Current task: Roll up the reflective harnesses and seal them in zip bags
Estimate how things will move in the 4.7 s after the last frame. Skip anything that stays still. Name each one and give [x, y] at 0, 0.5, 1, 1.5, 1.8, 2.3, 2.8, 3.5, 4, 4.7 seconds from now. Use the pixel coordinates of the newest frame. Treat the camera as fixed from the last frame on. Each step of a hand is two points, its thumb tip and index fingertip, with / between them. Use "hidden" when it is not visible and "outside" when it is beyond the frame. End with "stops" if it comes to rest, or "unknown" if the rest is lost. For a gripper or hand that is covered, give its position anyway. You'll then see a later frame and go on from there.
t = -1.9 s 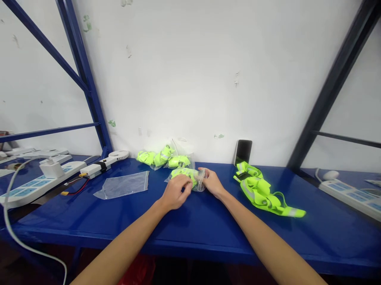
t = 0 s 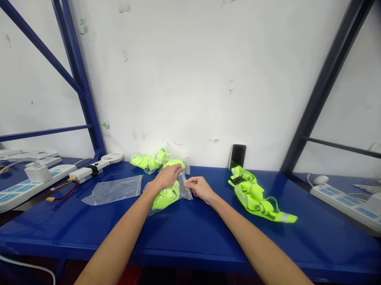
left hand: [183, 167]/[179, 174] [184, 170]/[177, 177] [185, 171]/[180, 179] [185, 171]/[182, 178] [184, 171]/[181, 178] [184, 171]/[180, 178] [185, 172]/[182, 179] [188, 177]/[183, 182] stops

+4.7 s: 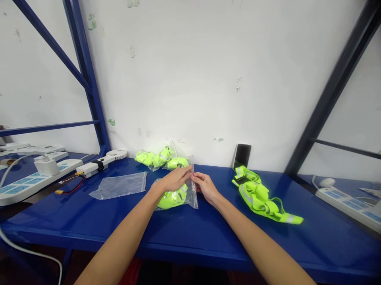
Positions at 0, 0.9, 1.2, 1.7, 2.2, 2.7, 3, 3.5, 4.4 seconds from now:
left hand: [192, 173]/[190, 179] [183, 165]/[182, 171] [182, 164]/[181, 169] [184, 165]/[182, 170] [185, 166]/[183, 171] [184, 165]/[183, 171] stops
right hand: [191, 176]/[191, 180] [189, 182]/[191, 189] [191, 188]/[190, 187] [191, 186]/[192, 190] [191, 187]/[193, 192] [191, 186]/[192, 191] [189, 186]/[192, 189] [189, 181]/[191, 185] [191, 181]/[189, 184]

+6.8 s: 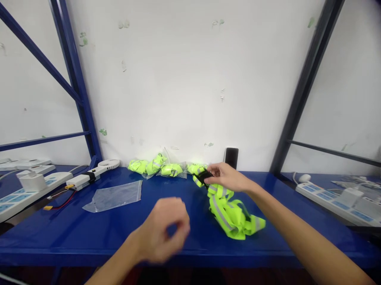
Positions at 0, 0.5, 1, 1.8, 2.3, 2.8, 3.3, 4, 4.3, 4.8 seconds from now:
neon reflective harness: [226, 209] [186, 227] [191, 223] [180, 205] [184, 206] [182, 201] [182, 197] [185, 198] [179, 190] [171, 188]
left hand: [188, 265]/[181, 272] [168, 164]/[170, 169] [183, 184]/[184, 186] [181, 179]/[181, 167] [182, 177]/[181, 170] [176, 178]/[178, 172] [173, 178]/[171, 166] [181, 179]/[184, 172] [178, 171]/[176, 165] [162, 166]/[159, 160]
right hand: [207, 185]/[212, 183] [195, 180]/[188, 173] [196, 185]/[199, 191] unknown

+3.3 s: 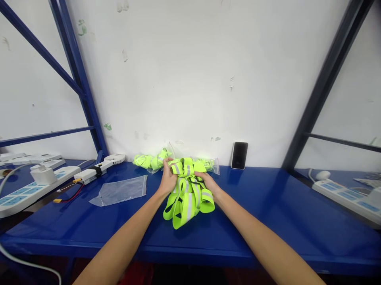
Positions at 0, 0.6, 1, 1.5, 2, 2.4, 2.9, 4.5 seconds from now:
neon reflective harness: [188, 192] [192, 194] [185, 186] [177, 183] [200, 174] [199, 187] [202, 193] [199, 187]
left hand: [179, 173]/[176, 160] [187, 174]/[191, 167] [184, 165]/[182, 159] [167, 161]/[164, 154] [200, 193]/[200, 187] [191, 193]/[195, 190] unknown
right hand: [192, 173]/[190, 171] [193, 173]/[193, 169] [190, 174]/[187, 171] [183, 199]/[180, 199] [215, 157]/[201, 158] [210, 162]/[207, 161] [212, 164]/[209, 166] [198, 170]/[207, 177]

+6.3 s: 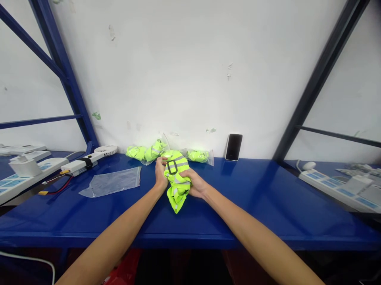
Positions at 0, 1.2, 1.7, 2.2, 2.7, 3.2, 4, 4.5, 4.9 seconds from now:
neon reflective harness: [177, 179] [187, 168] [189, 168] [194, 161] [198, 159] [198, 160] [193, 160] [192, 161] [189, 165]
clear zip bag: [113, 182] [113, 182] [120, 181] [151, 172] [165, 171] stops
right hand: [178, 175]/[175, 167] [183, 168]/[183, 161] [186, 166]/[187, 161] [193, 157]/[195, 155] [203, 152]/[202, 151] [196, 156]/[198, 152] [191, 158]/[192, 153] [189, 159]/[193, 152] [189, 165]/[194, 153]

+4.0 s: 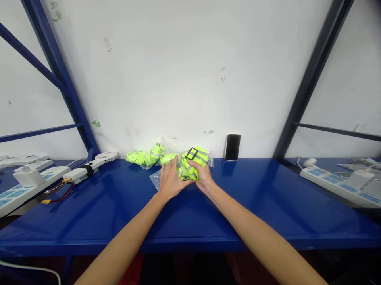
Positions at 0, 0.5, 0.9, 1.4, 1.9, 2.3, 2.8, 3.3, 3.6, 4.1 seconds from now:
neon reflective harness: [192, 162] [190, 163] [188, 167] [184, 174] [182, 177] [180, 176] [185, 178] [184, 174] [183, 176] [178, 175]
clear zip bag: [165, 177] [166, 178] [164, 177] [160, 179] [158, 180] [156, 179] [158, 179] [160, 176] [161, 176] [163, 173]
left hand: [193, 180]/[178, 155] [192, 180]/[179, 154] [184, 184]/[183, 159] [177, 188]/[183, 165] [182, 193]/[182, 165] [184, 190]/[182, 161] [185, 190]/[185, 160] [187, 190]/[183, 160] [186, 188]/[189, 163] [186, 185]/[186, 163]
right hand: [189, 161]/[191, 156] [188, 162]/[191, 155] [187, 168]/[193, 156] [188, 183]/[186, 158] [182, 180]/[180, 166] [178, 173]/[180, 175] [182, 176]/[182, 169] stops

